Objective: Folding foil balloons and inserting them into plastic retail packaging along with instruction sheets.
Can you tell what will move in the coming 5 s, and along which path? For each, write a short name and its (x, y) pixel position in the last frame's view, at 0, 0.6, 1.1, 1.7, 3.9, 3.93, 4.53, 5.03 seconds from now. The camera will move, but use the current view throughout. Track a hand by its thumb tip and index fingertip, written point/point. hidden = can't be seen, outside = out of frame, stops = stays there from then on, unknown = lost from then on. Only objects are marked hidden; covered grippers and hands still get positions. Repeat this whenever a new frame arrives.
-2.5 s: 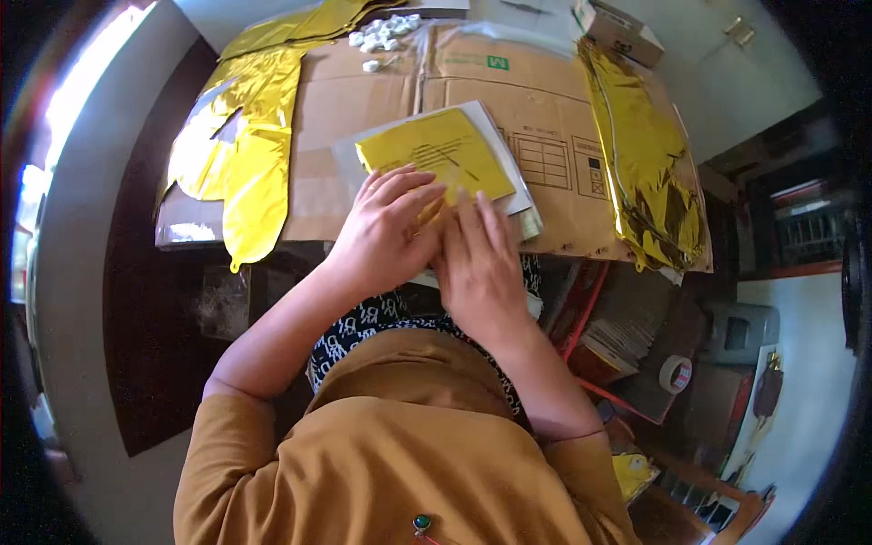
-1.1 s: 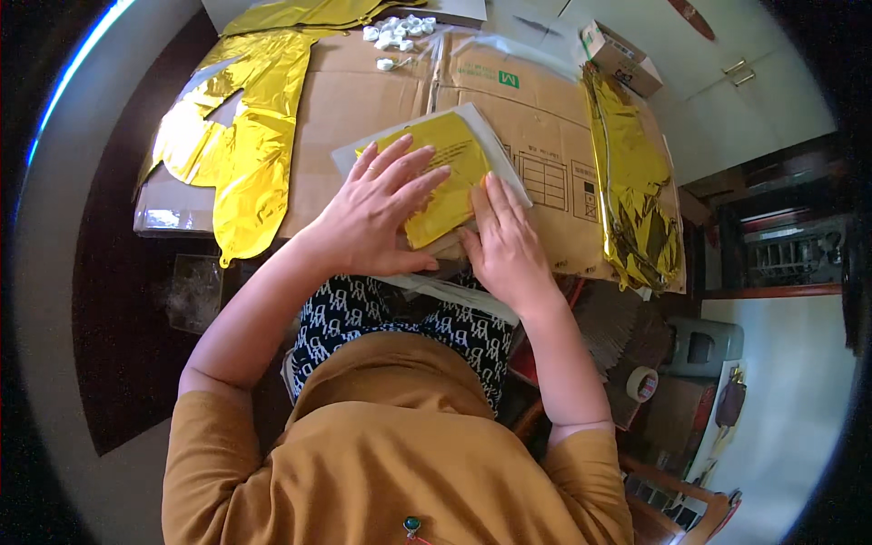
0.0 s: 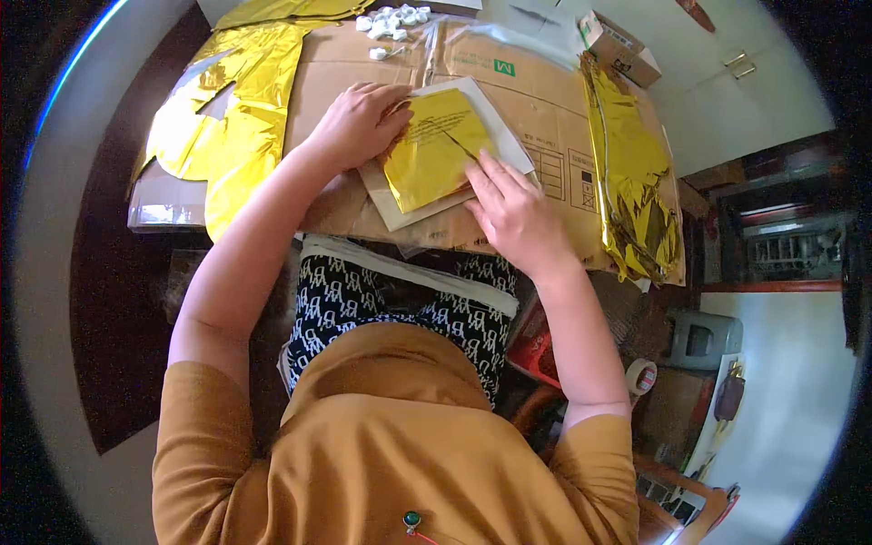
folded gold foil balloon bundle: (433, 149) (423, 138) (437, 145) (438, 139) (450, 109) stops
clear retail bag with white card: (441, 139) (423, 127) (426, 120) (427, 124) (439, 87) stops
left hand: (408, 113)/(404, 91) (426, 195)/(450, 153) (405, 159)/(430, 141) (415, 183)/(435, 153) (404, 117)/(427, 99) stops
right hand: (474, 199)/(478, 172) (476, 182)/(481, 174) (475, 173)/(481, 168) (481, 167)/(485, 153) (420, 116)/(422, 91) (423, 113)/(426, 88) (421, 92)/(427, 80) (428, 89)/(427, 82)

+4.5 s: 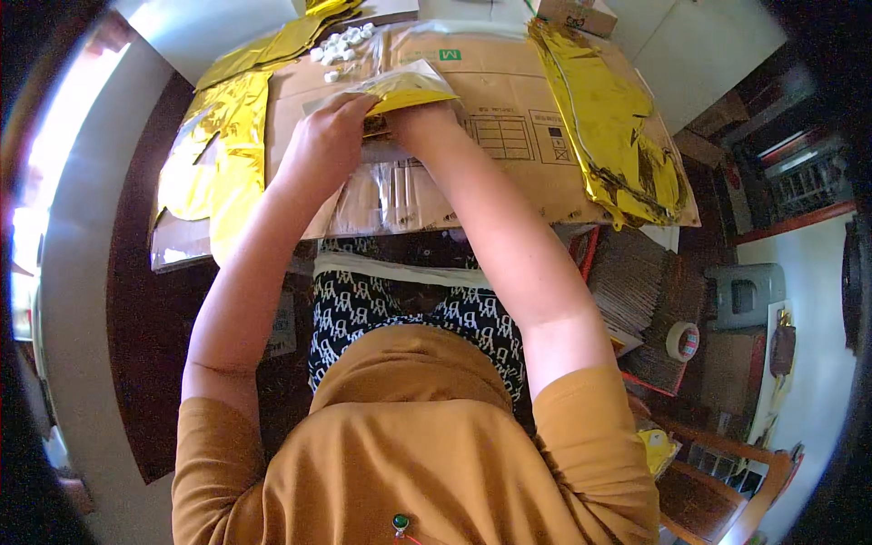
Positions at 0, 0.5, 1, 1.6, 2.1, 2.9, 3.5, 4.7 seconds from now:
left hand: (352, 118)/(369, 100) (350, 120)/(367, 100) (357, 126)/(371, 100) (361, 125)/(380, 103) (369, 126)/(383, 101) (369, 123)/(382, 100) (361, 131)/(373, 105) (358, 141)/(374, 113)
right hand: (375, 102)/(381, 90) (379, 97)/(380, 92) (389, 108)/(379, 93) (404, 126)/(393, 101) (399, 133)/(400, 93) (393, 128)/(396, 99) (397, 173)/(385, 135) (396, 171)/(399, 153)

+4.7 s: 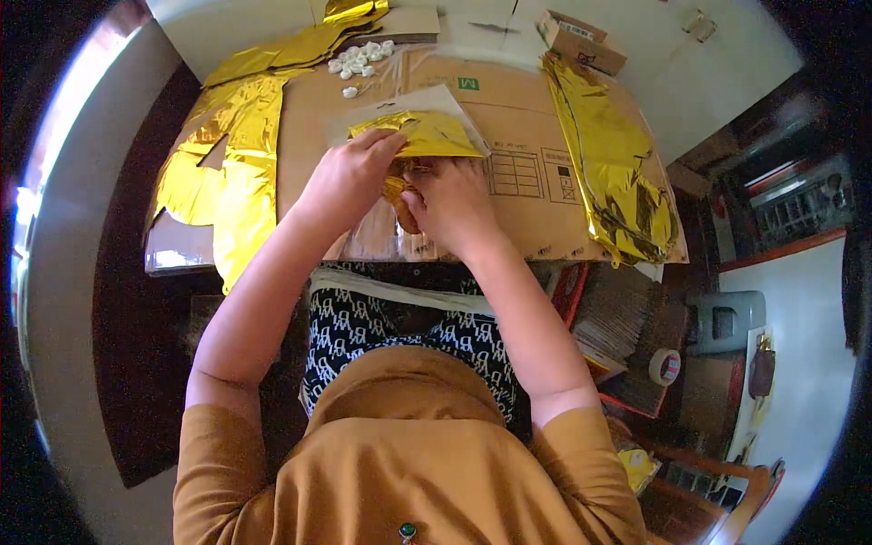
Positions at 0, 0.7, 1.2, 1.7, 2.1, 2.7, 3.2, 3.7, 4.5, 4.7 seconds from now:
left hand: (381, 163)/(400, 136) (387, 162)/(408, 134) (390, 161)/(410, 133) (394, 160)/(407, 146) (390, 158)/(406, 134) (388, 161)/(408, 134) (394, 164)/(411, 137) (396, 168)/(410, 141) (397, 164)/(404, 154) (397, 166)/(404, 153)
right hand: (413, 195)/(416, 177) (446, 173)/(444, 172) (443, 171)/(452, 166) (449, 172)/(451, 158) (441, 179)/(432, 165) (441, 168)/(442, 159) (417, 149)/(429, 119) (410, 141)/(423, 116) (410, 125)/(423, 111) (413, 127)/(419, 114)

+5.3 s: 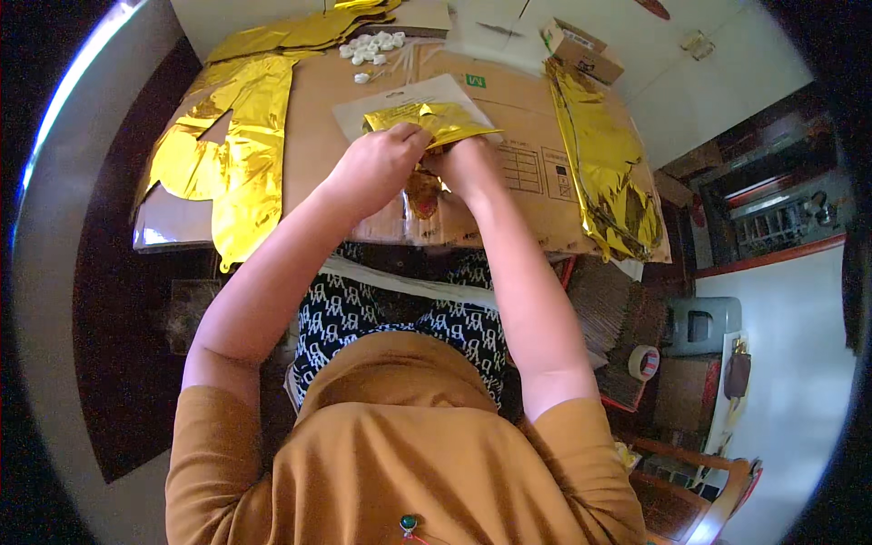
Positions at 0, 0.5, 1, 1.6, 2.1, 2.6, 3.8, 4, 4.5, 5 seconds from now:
folded gold foil balloon bundle: (436, 127) (432, 124) (434, 126) (441, 130) (440, 131) (443, 138) (442, 160) (440, 160) (434, 165) (434, 164)
clear retail bag with white card: (417, 104) (411, 105) (411, 106) (416, 109) (419, 106) (429, 110) (437, 132) stops
left hand: (411, 155)/(421, 140) (408, 158)/(416, 145) (410, 162)/(428, 137) (411, 161)/(430, 139) (415, 156)/(423, 146) (410, 162)/(424, 146) (394, 186)/(417, 159) (390, 178)/(413, 156) (398, 160)/(416, 141) (400, 158)/(418, 142)
right hand: (418, 141)/(432, 113) (421, 148)/(433, 115) (427, 125)/(435, 113) (435, 147)/(446, 119) (442, 146)/(448, 128) (433, 179)/(443, 158) (387, 227)/(416, 198) (400, 235)/(418, 214) (470, 206)/(471, 196) (461, 206)/(463, 205)

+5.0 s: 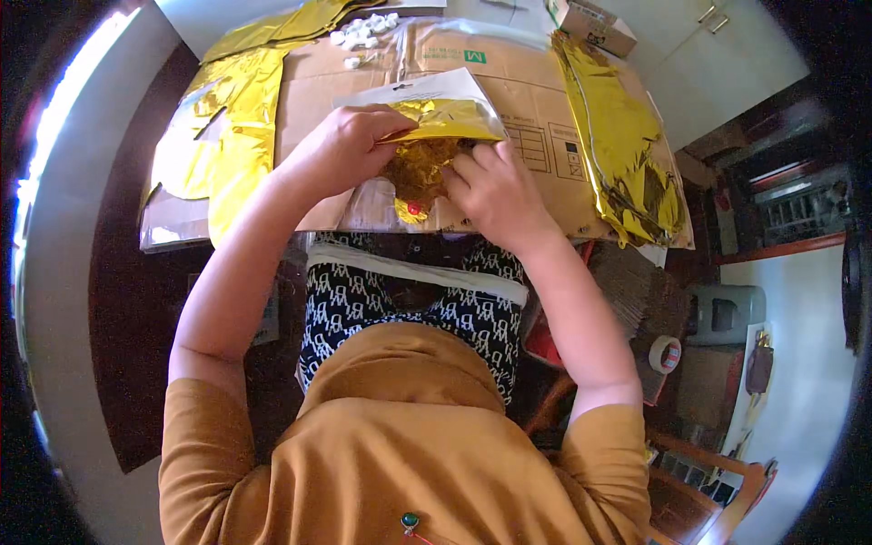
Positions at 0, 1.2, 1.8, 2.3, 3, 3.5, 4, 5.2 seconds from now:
folded gold foil balloon bundle: (428, 146) (432, 118) (436, 120) (453, 128) (428, 132) (434, 142) (444, 161) (468, 165)
clear retail bag with white card: (422, 108) (426, 103) (427, 102) (443, 113) (423, 116) (424, 124) (437, 134) (461, 140)
thin white straw: hidden hidden hidden hidden (564, 157) (547, 140) stops
left hand: (391, 142)/(409, 123) (391, 141)/(401, 117) (399, 140)/(409, 122) (410, 147)/(423, 127) (395, 161)/(403, 137) (420, 194)/(421, 157) (383, 116)/(376, 96) (387, 134)/(400, 107)
right hand: (459, 189)/(462, 188) (452, 186)/(451, 170) (447, 159)/(451, 157) (458, 178)/(468, 171) (577, 185)/(581, 183) (499, 194)/(484, 192) (479, 175)/(475, 178) (509, 174)/(508, 184)

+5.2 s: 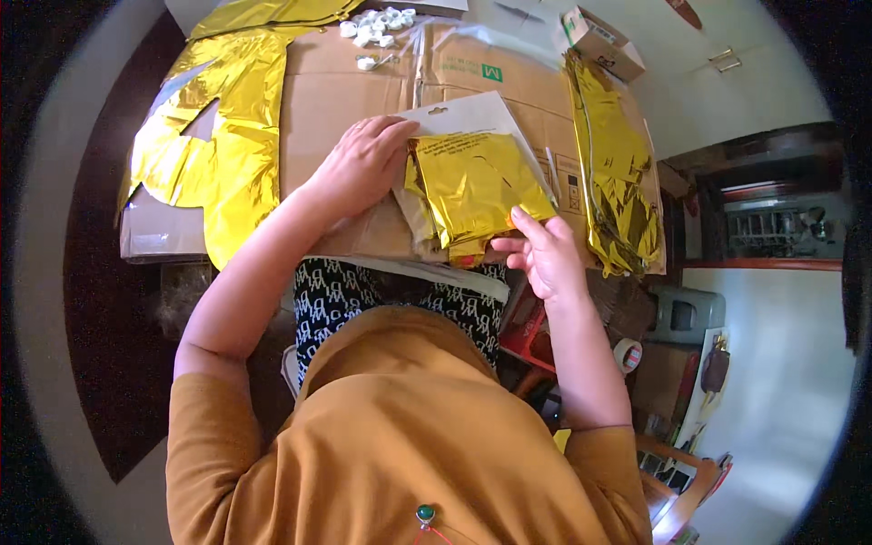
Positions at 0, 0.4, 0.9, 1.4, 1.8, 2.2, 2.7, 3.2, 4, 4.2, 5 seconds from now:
folded gold foil balloon bundle: (477, 189) (479, 182) (478, 181) (539, 243) (489, 142) (446, 107) (420, 107) (340, 181) (347, 229) (345, 227) (355, 225)
clear retail bag with white card: (466, 153) (468, 150) (467, 150) (456, 144) (443, 131) stops
left hand: (400, 149)/(415, 121) (394, 151)/(415, 125) (393, 142)/(415, 118) (392, 123)/(415, 100) (456, 123)/(468, 106) (414, 103)/(413, 42) (399, 82)/(403, 95) (312, 123)/(317, 140) (309, 205)/(321, 202) (307, 198)/(320, 191) (322, 163)/(325, 139)
right hand: (516, 206)/(512, 211) (518, 202)/(519, 203) (516, 198)/(512, 200) (609, 228)/(598, 232) (575, 124)/(577, 131) (523, 90)/(523, 93) (486, 51)/(491, 66) (378, 105)/(377, 108) (403, 192)/(394, 194) (394, 190)/(393, 182) (435, 159)/(440, 130)

